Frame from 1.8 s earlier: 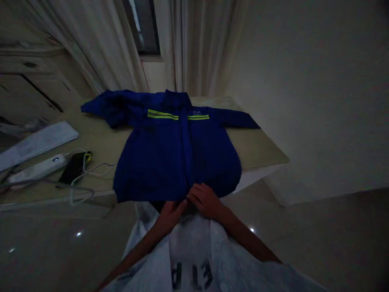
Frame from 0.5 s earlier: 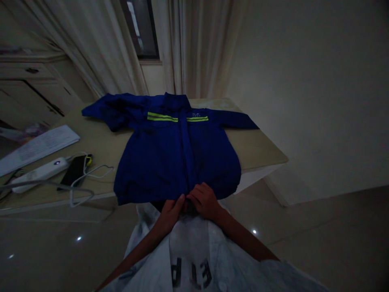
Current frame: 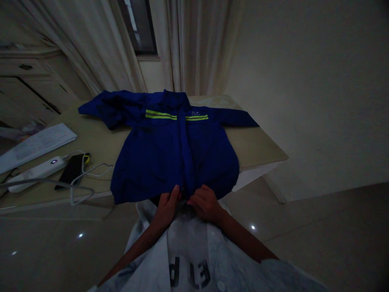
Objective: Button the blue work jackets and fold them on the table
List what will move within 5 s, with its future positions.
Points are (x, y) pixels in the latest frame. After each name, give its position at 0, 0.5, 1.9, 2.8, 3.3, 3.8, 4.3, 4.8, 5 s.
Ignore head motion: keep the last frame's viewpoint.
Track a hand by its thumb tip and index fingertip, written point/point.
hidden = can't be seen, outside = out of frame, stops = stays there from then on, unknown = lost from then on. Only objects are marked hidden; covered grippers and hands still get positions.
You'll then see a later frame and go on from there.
left hand: (179, 185)/(179, 200) (184, 195)/(186, 208) (191, 202)/(189, 195) (188, 201)/(187, 195) (187, 200)/(188, 194) unknown
right hand: (187, 201)/(190, 204) (191, 196)/(190, 200) (192, 193)/(192, 200) (188, 210)/(189, 193) (189, 205)/(190, 197) (192, 199)/(191, 196) (191, 203)/(188, 202) (190, 204)/(184, 204) (189, 200)/(186, 201)

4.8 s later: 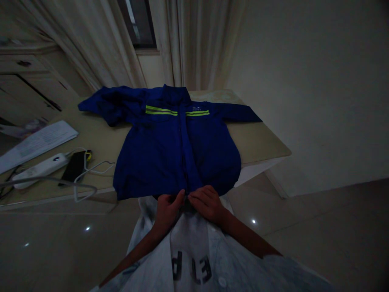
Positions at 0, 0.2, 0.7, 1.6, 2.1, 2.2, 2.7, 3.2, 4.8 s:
left hand: (185, 191)/(181, 207) (186, 192)/(180, 208) (181, 190)/(176, 203) (185, 190)/(182, 203) (184, 191)/(181, 199) (184, 191)/(181, 200) (182, 192)/(181, 200) (186, 196)/(187, 202) unknown
right hand: (191, 201)/(185, 201) (191, 197)/(187, 198) (188, 198)/(187, 196) (189, 196)/(190, 195) (188, 197)/(190, 196) (188, 197)/(189, 197) (187, 196)/(187, 195) (188, 193)/(188, 192) (180, 110)/(179, 110)

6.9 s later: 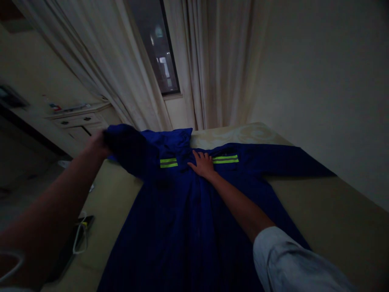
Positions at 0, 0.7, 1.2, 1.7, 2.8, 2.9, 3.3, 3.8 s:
blue work jacket with yellow stripes: (198, 207) (202, 209) (196, 211) (203, 210) (201, 215) (200, 212) (198, 210) (197, 210)
right hand: (188, 161)/(193, 151) (249, 142)/(245, 149) (294, 160)/(312, 157) (322, 165)/(328, 159) (230, 159)/(237, 153) (229, 156)/(236, 149) (228, 152)/(236, 140) (227, 252)/(214, 225)

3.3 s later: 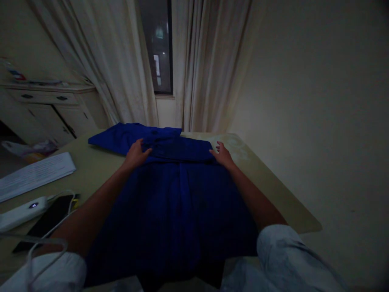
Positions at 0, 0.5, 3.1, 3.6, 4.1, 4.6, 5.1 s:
blue work jacket with yellow stripes: (181, 193) (181, 193) (177, 190) (176, 183) (215, 229) (228, 215) (251, 164)
left hand: (149, 149)/(140, 140) (183, 221)/(196, 217) (110, 158)/(100, 140) (129, 175)/(123, 175) (188, 275)/(193, 267) (164, 196)/(165, 201) (166, 194)/(166, 198)
right hand: (210, 150)/(216, 142) (202, 216)/(194, 199) (264, 136)/(261, 135) (224, 174)/(233, 169) (254, 158)/(261, 152) (193, 219)/(200, 194) (239, 164)/(242, 154)

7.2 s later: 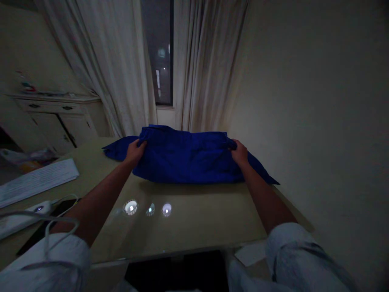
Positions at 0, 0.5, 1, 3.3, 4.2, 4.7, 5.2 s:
blue work jacket with yellow stripes and pockets: (187, 157) (190, 198) (190, 198) (191, 199) (191, 199) (191, 198) (191, 196)
left hand: (148, 143)/(148, 143) (114, 214)/(123, 210) (171, 188)/(170, 179) stops
right hand: (228, 150)/(230, 140) (271, 214)/(259, 196) (202, 164)/(209, 158) (198, 146)/(200, 150) (186, 139)/(186, 140) (199, 154)/(197, 150) (190, 172)/(193, 169)

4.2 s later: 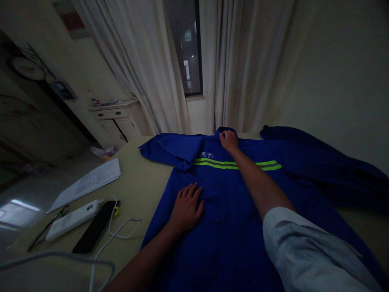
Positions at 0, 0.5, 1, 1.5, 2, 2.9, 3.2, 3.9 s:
left hand: (203, 201)/(203, 188) (203, 200)/(203, 187) (204, 199)/(203, 186) (203, 199)/(202, 187) (227, 184)/(228, 179) (233, 186)/(232, 184) (230, 186)/(233, 187) (231, 187)/(234, 188)
right hand: (220, 134)/(220, 134) (240, 152)/(236, 147) (228, 178)/(232, 174) (237, 186)/(236, 181) (239, 182)/(236, 175) (239, 183)/(237, 182) (237, 185)/(237, 185) (238, 188)/(237, 188)

